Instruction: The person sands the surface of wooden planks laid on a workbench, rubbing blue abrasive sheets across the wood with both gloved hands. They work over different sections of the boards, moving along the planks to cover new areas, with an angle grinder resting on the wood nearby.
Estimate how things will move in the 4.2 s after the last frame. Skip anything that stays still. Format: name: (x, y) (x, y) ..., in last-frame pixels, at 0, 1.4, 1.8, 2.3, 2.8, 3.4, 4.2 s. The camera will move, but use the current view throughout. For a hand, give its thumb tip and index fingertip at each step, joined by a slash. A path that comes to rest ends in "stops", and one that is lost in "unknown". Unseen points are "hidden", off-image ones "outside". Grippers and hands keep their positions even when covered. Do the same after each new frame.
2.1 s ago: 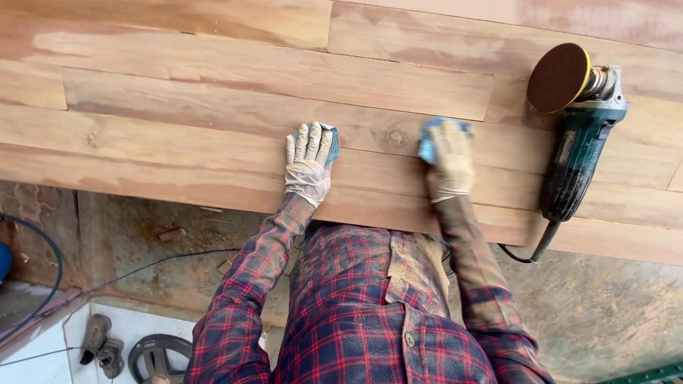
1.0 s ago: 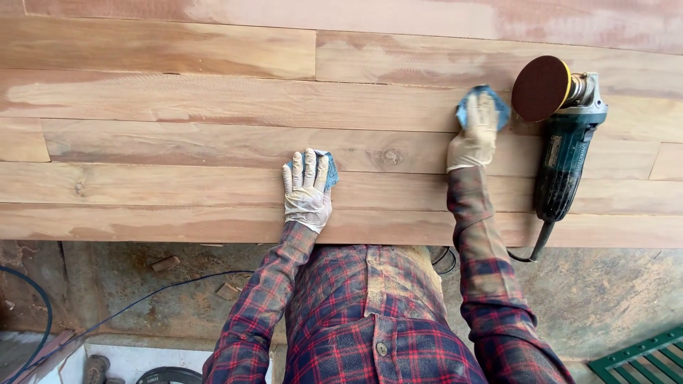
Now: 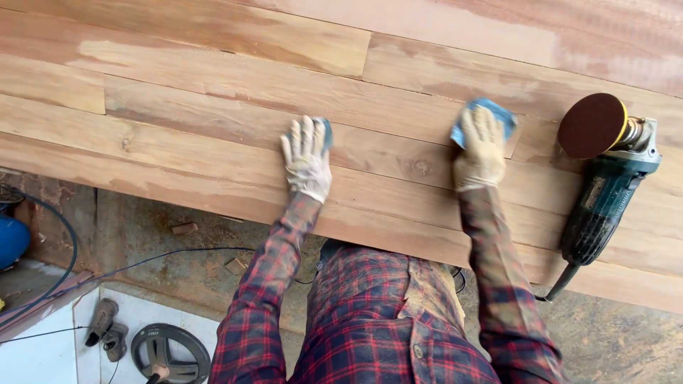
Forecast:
blue sandpaper sheet: (319, 134) (218, 86) (407, 104) (487, 129) (491, 114) (505, 133) (387, 107)
blue sandpaper sheet: (482, 124) (512, 176) (508, 177) (519, 186) stops
left hand: (330, 151)/(320, 123) (242, 96)/(221, 78) (396, 125)/(395, 95) (465, 139)/(472, 109) (473, 129)/(484, 100) (490, 150)/(506, 125) (383, 125)/(385, 98)
right hand: (468, 149)/(461, 113) (495, 191)/(495, 168) (498, 194)/(497, 170) (504, 196)/(504, 173) stops

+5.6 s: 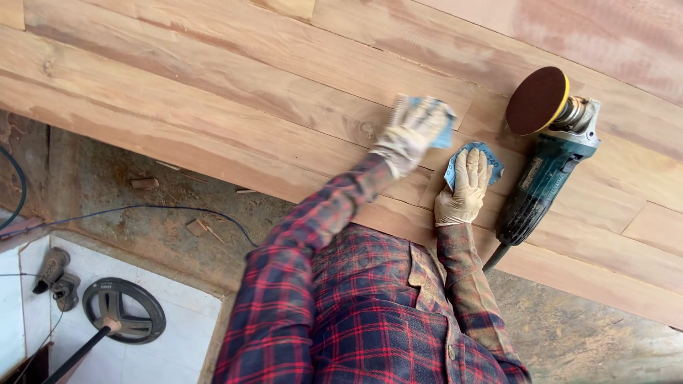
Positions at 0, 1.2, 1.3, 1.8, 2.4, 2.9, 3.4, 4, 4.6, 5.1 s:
blue sandpaper sheet: (433, 122) outside outside outside (201, 9) (272, 57) (283, 80) (144, 78) (96, 65) (89, 52)
blue sandpaper sheet: (473, 166) (409, 133) (397, 123) (385, 119) (396, 127) (402, 131) (400, 123) (322, 99) (272, 89) (262, 79)
left hand: (423, 134)/(444, 112) outside outside (138, 4)/outside (219, 41)/(220, 6) (263, 73)/(261, 41) (269, 97)/(273, 67) (121, 94)/(118, 72) (115, 82)/(95, 55) (106, 68)/(97, 46)
right hand: (458, 180)/(461, 152) (399, 124)/(411, 109) (385, 124)/(393, 102) (374, 120)/(380, 96) (383, 127)/(392, 103) (389, 124)/(397, 103) (390, 122)/(396, 100) (315, 110)/(316, 82) (268, 112)/(245, 74) (262, 106)/(243, 61)

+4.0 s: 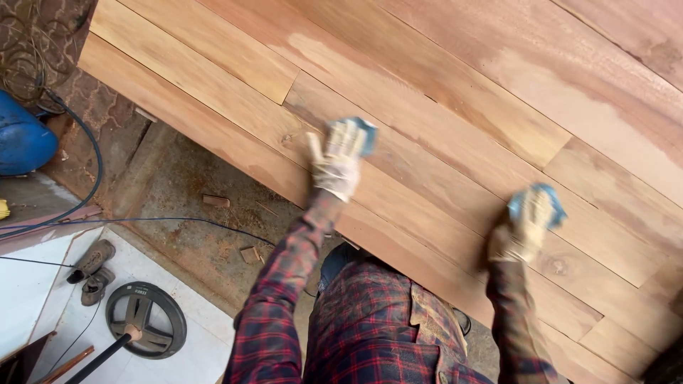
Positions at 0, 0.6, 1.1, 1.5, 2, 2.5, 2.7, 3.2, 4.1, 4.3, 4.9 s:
blue sandpaper sheet: (360, 137) (328, 117) (334, 108) (351, 109) (354, 117) (354, 122) (355, 120) (355, 115) (349, 119) (350, 118) (355, 115)
blue sandpaper sheet: (537, 206) (517, 195) (494, 178) (492, 177) (633, 261) (664, 282) (573, 209) (541, 220) (609, 309) (544, 276) (493, 274)
left hand: (333, 144)/(336, 125) (337, 136)/(331, 109) (345, 125)/(340, 103) (359, 129)/(355, 108) (362, 133)/(358, 113) (360, 138)/(358, 119) (362, 138)/(357, 118) (361, 133)/(356, 112) stops
right hand: (520, 211)/(536, 191) (494, 209)/(491, 174) (480, 197)/(484, 159) (484, 200)/(500, 169) (552, 231)/(574, 207) (596, 253)/(609, 242) (560, 224)/(585, 205) (526, 240)/(543, 228) (578, 305)/(597, 295) (524, 291)/(542, 279) (491, 291)/(510, 274)

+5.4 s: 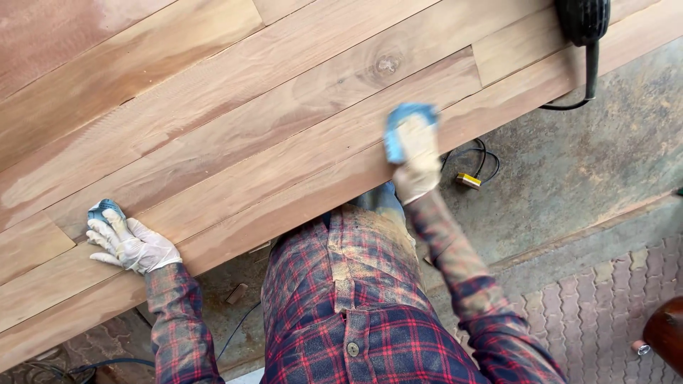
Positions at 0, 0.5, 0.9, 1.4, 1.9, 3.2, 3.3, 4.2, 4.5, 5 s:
blue sandpaper sheet: (106, 214) (273, 175) (343, 155) (352, 160) (332, 197) (181, 262) (183, 263) (144, 275) (145, 274) (149, 267)
blue sandpaper sheet: (409, 131) (514, 86) (551, 81) (541, 84) (521, 72) (396, 146) (379, 158) (180, 252) (253, 226) (250, 219)
left hand: (130, 218)/(105, 209) (288, 186)/(264, 166) (357, 171)/(349, 147) (369, 169)/(363, 146) (338, 209)/(332, 187) (195, 270)/(169, 277) (187, 286)/(162, 303) (163, 275)/(132, 269) (165, 273)/(131, 268) (170, 269)/(140, 261)
right hand: (414, 150)/(410, 123) (489, 111)/(489, 87) (527, 105)/(530, 84) (521, 104)/(522, 86) (519, 93)/(509, 72) (410, 157)/(379, 157) (391, 171)/(358, 170) (204, 257)/(172, 267) (267, 235)/(237, 241) (267, 231)/(234, 235)

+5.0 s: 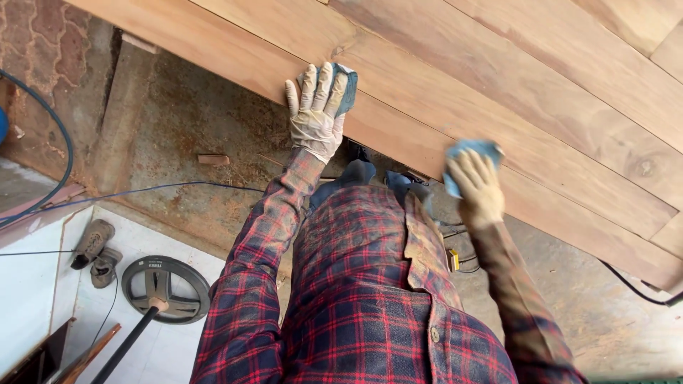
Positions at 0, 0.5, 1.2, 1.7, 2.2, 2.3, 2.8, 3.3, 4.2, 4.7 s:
blue sandpaper sheet: (338, 87) (348, 87) (373, 96) (513, 145) (588, 199) (583, 191) (538, 75) (498, 29) outside outside
blue sandpaper sheet: (472, 165) (480, 165) (639, 263) (640, 249) (680, 234) outside outside outside (664, 201) (668, 199)
left hand: (347, 110)/(343, 75) (359, 106)/(355, 72) (382, 112)/(380, 82) (508, 162)/(523, 137) (577, 211)/(606, 190) (571, 204)/(600, 182) (548, 94)/(545, 63) (494, 48)/(500, 16) outside outside
right hand: (457, 183)/(444, 159) (473, 187)/(467, 157) (602, 252)/(624, 242) (616, 260)/(639, 236) (653, 247)/(668, 223) outside (671, 217)/outside (674, 221)/outside (647, 210)/(660, 194) (652, 205)/(665, 189)

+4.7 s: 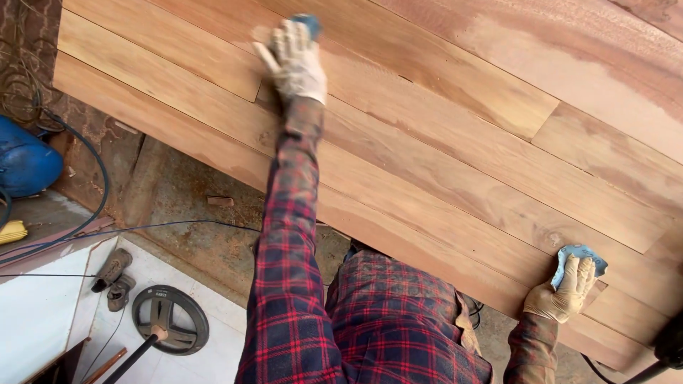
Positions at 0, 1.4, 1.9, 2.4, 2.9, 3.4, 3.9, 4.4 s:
blue sandpaper sheet: (303, 29) (473, 120) (525, 150) (674, 246) (626, 217) (327, 84) (329, 65) (326, 69)
blue sandpaper sheet: (578, 266) (582, 268) (627, 304) (629, 307) (617, 298) (596, 289) (589, 290) (579, 287)
left hand: (327, 46)/(293, 24) (482, 141)/(487, 112) (515, 165)/(534, 141) (622, 230)/(652, 217) (610, 227)/(631, 209) (334, 98)/(323, 76) (323, 76)/(276, 72) (332, 98)/(335, 70)
right hand: (566, 271)/(574, 255) (568, 275)/(579, 256) (611, 307)/(624, 292) (613, 309)/(630, 296) (604, 304)/(611, 290) (581, 293)/(593, 282) (568, 288)/(582, 281) (564, 284)/(579, 277)

